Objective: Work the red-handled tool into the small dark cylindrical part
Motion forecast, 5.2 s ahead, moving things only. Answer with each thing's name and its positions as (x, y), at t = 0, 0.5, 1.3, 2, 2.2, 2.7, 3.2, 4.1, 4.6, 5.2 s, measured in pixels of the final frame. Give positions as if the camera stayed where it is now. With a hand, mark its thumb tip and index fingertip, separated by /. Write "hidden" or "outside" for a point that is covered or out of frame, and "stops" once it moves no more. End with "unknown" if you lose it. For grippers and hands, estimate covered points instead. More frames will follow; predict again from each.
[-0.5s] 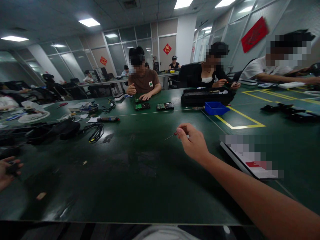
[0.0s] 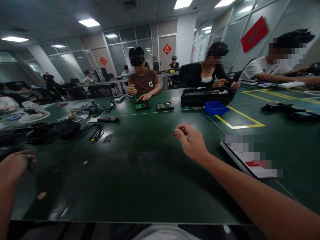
red-handled screwdriver: (174, 135) (172, 135) (174, 137) (170, 137) (169, 137) (169, 136) (169, 139) (171, 139) (177, 133) (174, 135)
small dark cylindrical part with silver rim: hidden hidden (152, 141) (155, 140) (155, 139) (155, 139) (155, 140) (156, 140) (160, 141) (159, 142)
right hand: (176, 130)/(175, 131) (173, 134)/(171, 132) (170, 139)/(171, 141) (173, 137)/(170, 133) (172, 137)/(169, 134) (173, 134)/(174, 138) (170, 136)/(180, 146) (175, 135)/(173, 136) (182, 124)/(181, 130) (175, 129)/(177, 135)

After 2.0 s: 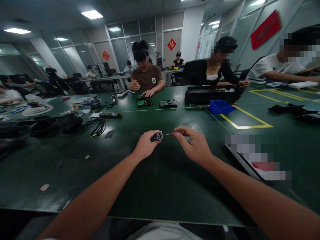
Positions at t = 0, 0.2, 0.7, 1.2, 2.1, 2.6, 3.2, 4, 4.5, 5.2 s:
red-handled screwdriver: (173, 134) (173, 134) (172, 134) (173, 136) (174, 137) (181, 131) (177, 133) (177, 135) (182, 130) (177, 133)
right hand: (176, 134)/(174, 131) (176, 134)/(173, 131) (177, 131)/(177, 136) (174, 134)/(183, 144) (179, 133)/(176, 133) (187, 122)/(185, 127) (179, 126)/(181, 133) (180, 130)/(177, 129) (188, 120)/(186, 126) (178, 129)/(181, 133)

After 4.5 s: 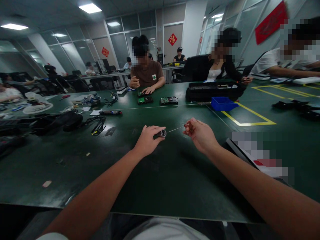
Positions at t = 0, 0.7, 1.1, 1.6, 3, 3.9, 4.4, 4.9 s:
red-handled screwdriver: (183, 127) (178, 130) (178, 132) (176, 132) (179, 127) (181, 127) stops
small dark cylindrical part with silver rim: (161, 134) (162, 135) (162, 136) (160, 135) (160, 133) (160, 134) (160, 134) (151, 126)
left hand: (163, 138)/(166, 128) (165, 140)/(167, 130) (165, 140)/(167, 130) (163, 140)/(166, 130) (162, 137)/(165, 127) (162, 138)/(165, 128) (163, 138)/(164, 129) (158, 125)/(157, 123)
right hand: (189, 117)/(187, 123) (179, 125)/(182, 130) (181, 127)/(178, 130) (180, 128)/(177, 126) (183, 122)/(180, 125) (186, 122)/(184, 124) stops

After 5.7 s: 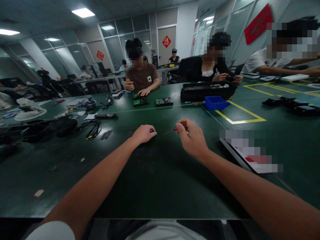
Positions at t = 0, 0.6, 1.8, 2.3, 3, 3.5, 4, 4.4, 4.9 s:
small dark cylindrical part with silver rim: (151, 131) (118, 127) hidden hidden (42, 147) (123, 132) (159, 140) stops
left hand: (157, 133)/(155, 134) (124, 121)/(126, 122) unknown
right hand: (177, 124)/(175, 126) (176, 125)/(174, 127) (175, 125)/(173, 127) (175, 125)/(174, 128) (175, 126)/(173, 127) (173, 128)/(172, 129) (175, 125)/(177, 131) (176, 127)/(175, 128) (172, 128)/(178, 134)

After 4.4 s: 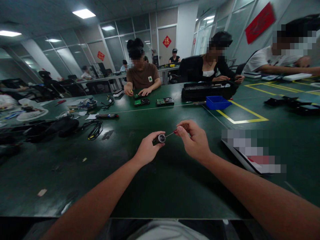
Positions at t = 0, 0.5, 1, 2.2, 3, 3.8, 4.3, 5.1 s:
right hand: (179, 127)/(177, 128) (174, 128)/(180, 134) (173, 131)/(174, 131) (177, 125)/(174, 127) (181, 121)/(178, 125) (178, 126)/(176, 125) (183, 118)/(182, 125) (181, 123)/(178, 126)

